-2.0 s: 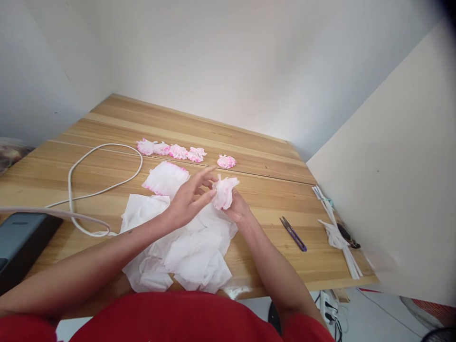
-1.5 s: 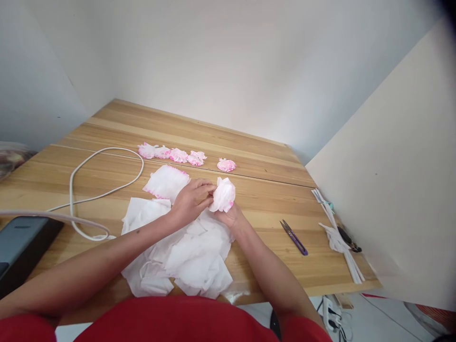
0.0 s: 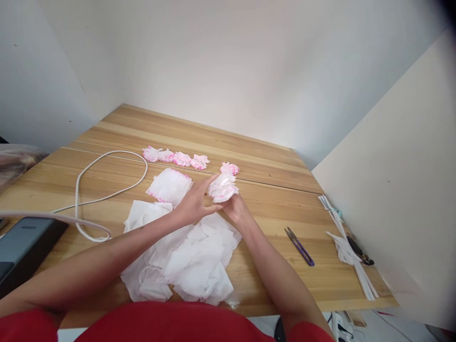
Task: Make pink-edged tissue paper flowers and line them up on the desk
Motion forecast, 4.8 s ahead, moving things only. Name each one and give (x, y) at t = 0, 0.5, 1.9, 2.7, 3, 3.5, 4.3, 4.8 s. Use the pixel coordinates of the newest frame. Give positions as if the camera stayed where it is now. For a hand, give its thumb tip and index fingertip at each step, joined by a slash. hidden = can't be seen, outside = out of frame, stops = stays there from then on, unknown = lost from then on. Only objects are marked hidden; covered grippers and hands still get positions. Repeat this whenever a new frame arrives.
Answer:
pale pink-edged tissue flower: (223, 188) (222, 185) (215, 164) stops
left hand: (220, 205)/(219, 174) (211, 187)/(221, 171) (186, 196)/(195, 193) (203, 162)/(204, 159) (194, 164)/(202, 163) (213, 169)/(218, 159) (193, 253)/(209, 235) (179, 252)/(191, 239)
right hand: (222, 191)/(223, 186) (223, 190)/(224, 189) (225, 157)/(217, 156) (220, 167)/(215, 160) (220, 168)/(213, 164) (234, 164)/(232, 152) (240, 173)/(233, 169) (227, 167)/(226, 160)

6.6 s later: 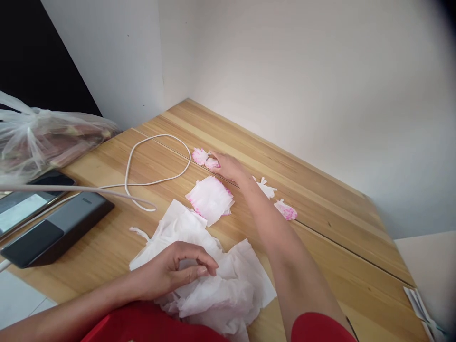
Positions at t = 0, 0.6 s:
left hand: (210, 268)/(217, 273) (216, 171)/(221, 157)
right hand: (212, 170)/(208, 151) (261, 164)/(258, 148)

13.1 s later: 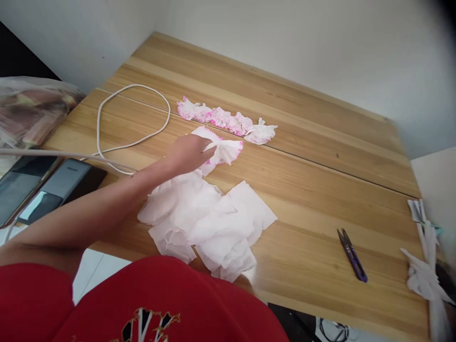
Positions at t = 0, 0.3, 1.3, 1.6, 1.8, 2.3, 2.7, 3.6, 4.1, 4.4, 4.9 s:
small pink-edged tissue flower: (225, 151) (219, 148) (214, 143) stops
gathered white tissue bundle: (155, 208) (155, 208) (156, 204) (181, 199) (213, 209) (233, 213) (230, 213) (220, 236) (205, 245) (206, 248) (206, 249)
short white tie strip: hidden (337, 325) (282, 256) stops
long white tie strip: hidden hidden (158, 191) (177, 184) (219, 188) (235, 202) (236, 202) (218, 229) (201, 257) (198, 255) (194, 260)
left hand: (216, 149)/(204, 157) (211, 146)/(212, 135) (141, 190)/(144, 192) (163, 188)/(164, 189) (203, 204)/(203, 207) (218, 215)/(220, 216) (225, 202)/(226, 204) (211, 223)/(213, 228) (197, 239)/(197, 245) (201, 240)/(195, 247) (204, 246)/(198, 254)

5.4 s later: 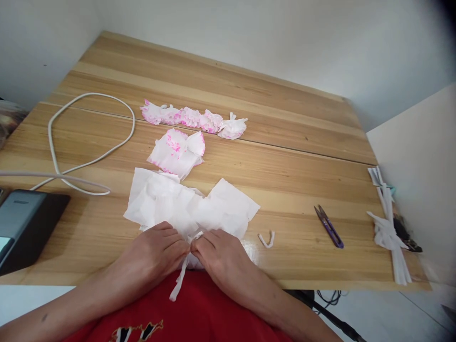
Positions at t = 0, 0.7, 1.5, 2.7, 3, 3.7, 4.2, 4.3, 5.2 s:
gathered white tissue bundle: (191, 253) (192, 257) (186, 264) (195, 261) (207, 259) (175, 223) (185, 221) (185, 221) (189, 198)
long white tie strip: (185, 263) (184, 256) (187, 259) (193, 243) (217, 226) (255, 217) (313, 240) (298, 236) (292, 251)
left hand: (185, 249)/(178, 261) (184, 248)/(181, 254) (183, 252)/(185, 248) (175, 255)/(190, 243) (194, 250)/(216, 237) (167, 209)/(187, 194) (153, 200)/(166, 178) (157, 203)/(168, 179) (193, 205)/(196, 178)
right hand: (195, 250)/(198, 256) (199, 247)/(195, 253) (199, 252)/(198, 256) (208, 234)/(215, 249) (208, 236)/(211, 246) (244, 215)/(243, 219) (305, 238)/(307, 237) (302, 239)/(303, 237) (196, 210)/(196, 181)

